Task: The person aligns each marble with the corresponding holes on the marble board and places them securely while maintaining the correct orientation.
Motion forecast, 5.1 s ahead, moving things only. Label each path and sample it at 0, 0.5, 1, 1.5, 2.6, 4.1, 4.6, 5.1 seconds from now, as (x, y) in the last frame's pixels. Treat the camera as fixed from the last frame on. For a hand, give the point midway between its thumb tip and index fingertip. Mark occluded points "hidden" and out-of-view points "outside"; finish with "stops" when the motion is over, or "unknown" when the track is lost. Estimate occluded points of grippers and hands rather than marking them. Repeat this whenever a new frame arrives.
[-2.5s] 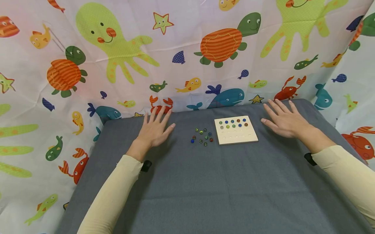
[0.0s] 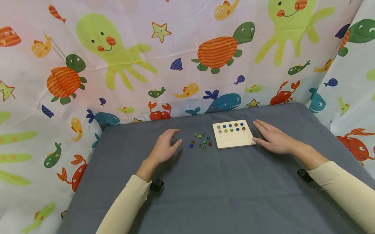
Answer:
blue marble: (191, 146) (191, 146) (191, 146) (191, 145) (191, 145) (192, 144) (196, 141) (198, 140)
left hand: (183, 135) (187, 140) (191, 142) (192, 144) (193, 145) (194, 144) (198, 142) (200, 140)

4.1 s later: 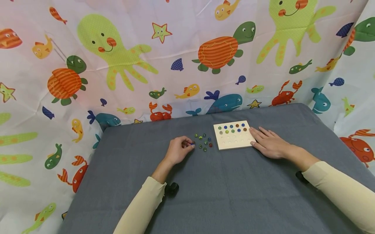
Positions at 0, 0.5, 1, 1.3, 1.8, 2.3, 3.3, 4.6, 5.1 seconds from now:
blue marble: (193, 144) (196, 142) (199, 140) (202, 140) (206, 139) (211, 137) (224, 135) (239, 136) (244, 134)
left hand: (195, 144) (199, 143) (201, 141) (203, 140) (208, 139) (213, 138) (225, 136) (240, 136) (245, 134)

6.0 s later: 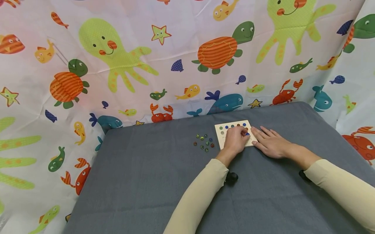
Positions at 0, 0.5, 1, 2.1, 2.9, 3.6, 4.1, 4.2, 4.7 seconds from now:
left hand: (249, 134) (249, 133) (250, 133) (249, 135) (236, 138) (218, 140) (208, 141) (206, 141) (200, 141)

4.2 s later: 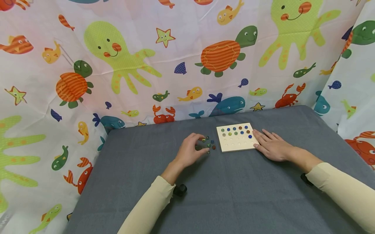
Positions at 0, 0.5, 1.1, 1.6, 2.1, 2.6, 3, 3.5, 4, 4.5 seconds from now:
left hand: (208, 143) (202, 143) (199, 144) (199, 145) (199, 146) (200, 146) (200, 146) (200, 146) (202, 145) (206, 145)

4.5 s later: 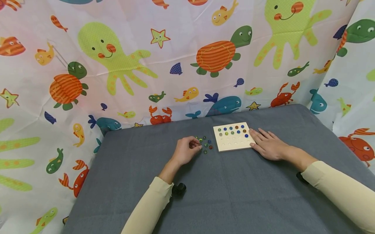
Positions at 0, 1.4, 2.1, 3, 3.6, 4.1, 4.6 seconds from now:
amber-brown marble: (200, 145) (217, 141) (225, 139) (237, 139) (244, 140) (246, 139) (249, 141)
left hand: (202, 145) (219, 142) (227, 140) (238, 139) (245, 140) (247, 139) (250, 139)

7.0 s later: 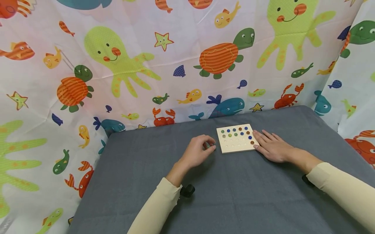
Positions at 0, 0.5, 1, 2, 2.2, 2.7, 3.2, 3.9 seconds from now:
left hand: (216, 145) (207, 146) (203, 147) (206, 149) (207, 149) (207, 151) (206, 151) (209, 146)

